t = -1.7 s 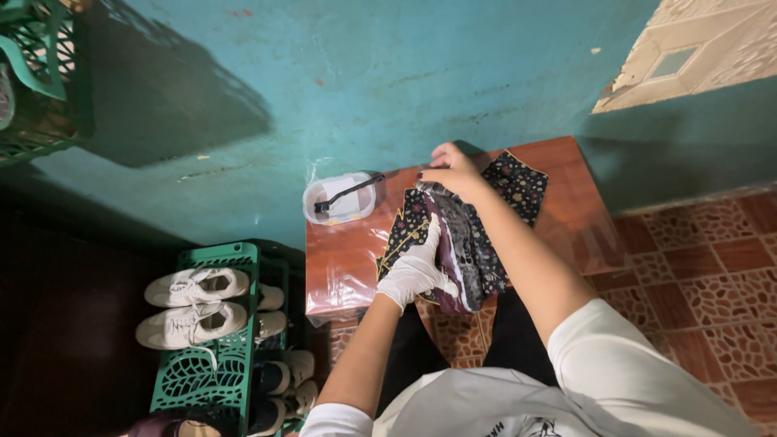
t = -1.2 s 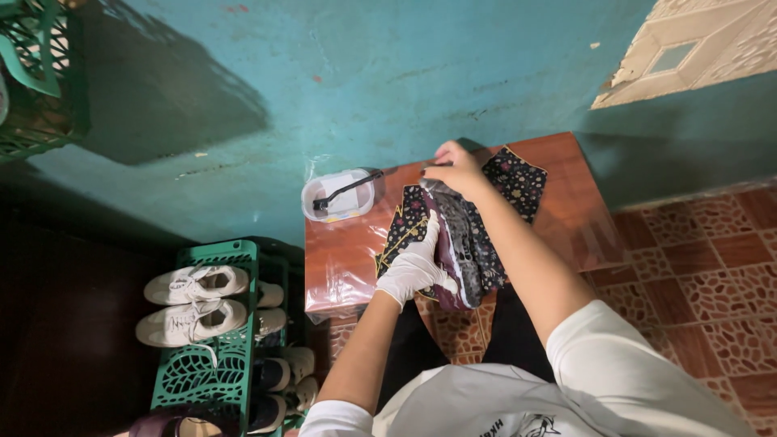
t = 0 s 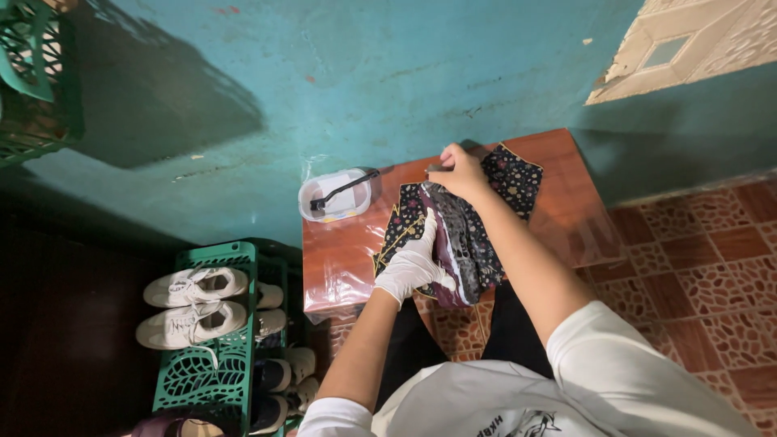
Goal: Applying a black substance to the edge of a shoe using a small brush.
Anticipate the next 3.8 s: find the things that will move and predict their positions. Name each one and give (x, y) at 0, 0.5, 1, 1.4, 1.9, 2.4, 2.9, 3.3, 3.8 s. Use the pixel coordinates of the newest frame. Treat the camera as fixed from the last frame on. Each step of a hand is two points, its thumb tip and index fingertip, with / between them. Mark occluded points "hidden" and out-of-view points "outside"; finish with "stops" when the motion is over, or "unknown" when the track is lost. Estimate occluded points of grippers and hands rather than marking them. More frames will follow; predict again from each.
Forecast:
small dark shoe brush: (439, 169) (443, 171) (442, 171) (443, 176) (440, 175) (444, 175) (445, 173) (445, 175) (452, 184)
right hand: (426, 176)/(442, 161) (427, 178)/(441, 163) (427, 178)/(441, 163) (427, 183)/(439, 168) (424, 182)/(437, 167) (429, 183)/(440, 166) (428, 182)/(441, 167) (430, 183)/(443, 170) (437, 189)/(448, 175)

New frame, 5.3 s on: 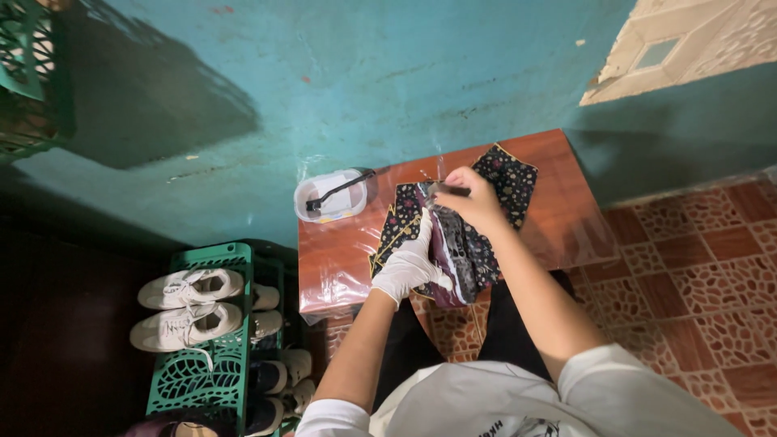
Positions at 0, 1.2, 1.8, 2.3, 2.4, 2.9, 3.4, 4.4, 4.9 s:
small dark shoe brush: (450, 191) (452, 193) (458, 196) (455, 195) (455, 196) (453, 201) (452, 202) (467, 207) (468, 220)
right hand: (433, 200)/(444, 183) (437, 206)/(448, 188) (443, 204)/(454, 188) (439, 205)/(451, 188) (439, 204)/(450, 188) (438, 209)/(448, 190) (433, 212)/(444, 192) (454, 209)/(460, 199) (454, 219)/(462, 212)

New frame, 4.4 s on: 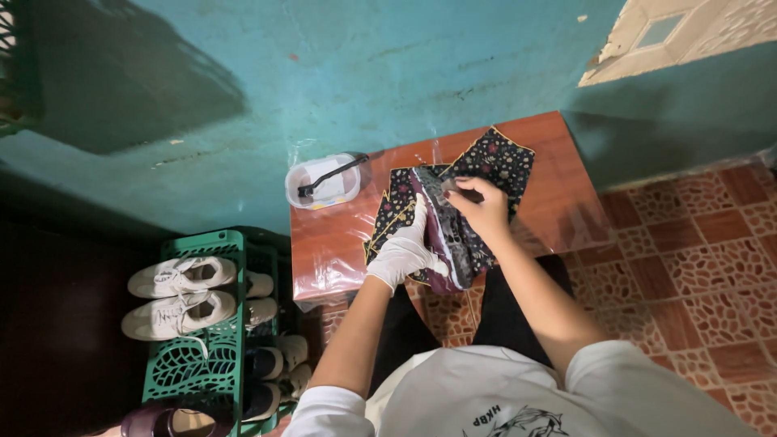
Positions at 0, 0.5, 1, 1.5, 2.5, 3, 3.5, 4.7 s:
small dark shoe brush: (463, 192) (463, 205) (458, 203) (445, 216) (463, 214) (449, 231) (455, 243) (469, 238)
left hand: (453, 273)/(421, 199) (458, 270)/(420, 190) (454, 272)/(424, 200) (454, 261)/(424, 216) (459, 272)/(425, 210) (458, 265)/(424, 206) (454, 271)/(424, 205) (452, 273)/(432, 192)
right hand: (449, 194)/(455, 184) (449, 205)/(457, 197) (441, 205)/(449, 195) (428, 215)/(434, 207) (451, 212)/(457, 206) (437, 226)/(441, 222) (441, 243)/(449, 236) (457, 240)/(464, 229)

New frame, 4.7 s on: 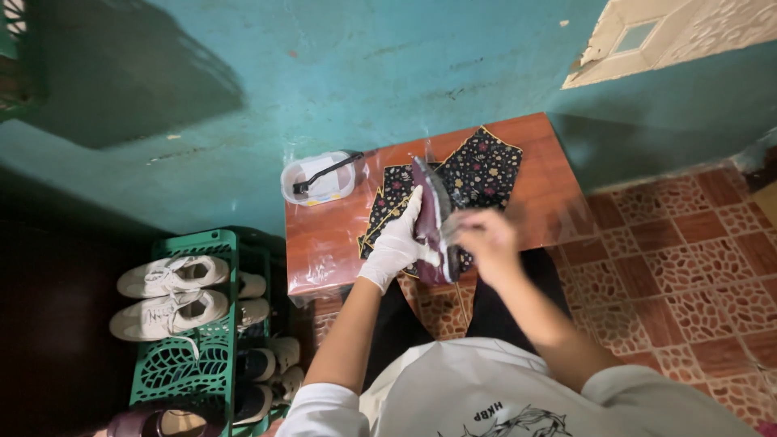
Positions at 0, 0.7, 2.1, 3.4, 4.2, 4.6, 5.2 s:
maroon shoe with dark sole: (433, 222) (427, 206) stops
small dark shoe brush: (459, 228) (459, 202) (458, 222) (464, 237) (458, 248) (460, 224) (456, 205)
left hand: (443, 262)/(424, 185) (439, 235)/(411, 176) stops
right hand: (448, 230)/(455, 220) (445, 204)/(454, 184) (447, 223)/(452, 212) (448, 239)/(453, 226) (445, 252)/(451, 237) (450, 227)/(454, 209) (442, 209)/(448, 194)

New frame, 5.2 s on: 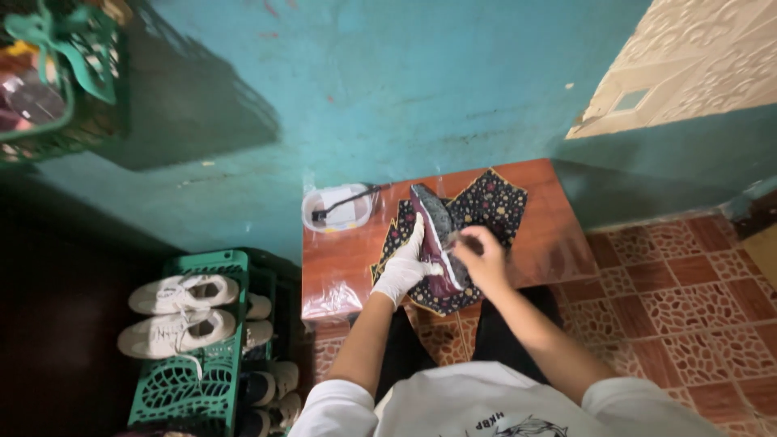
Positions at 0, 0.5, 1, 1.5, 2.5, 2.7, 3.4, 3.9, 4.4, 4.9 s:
small dark shoe brush: (465, 243) (462, 237) (461, 238) (458, 244) (448, 243) (446, 237) (454, 211) (448, 202) (449, 202) (425, 202)
right hand: (451, 246)/(458, 232) (448, 240)/(456, 226) (447, 241)/(455, 227) (446, 246)/(451, 232) (434, 244)/(438, 231) (433, 241)/(439, 224) (438, 215)/(445, 203) (435, 204)/(442, 193) (437, 204)/(443, 192) (413, 209)/(418, 197)

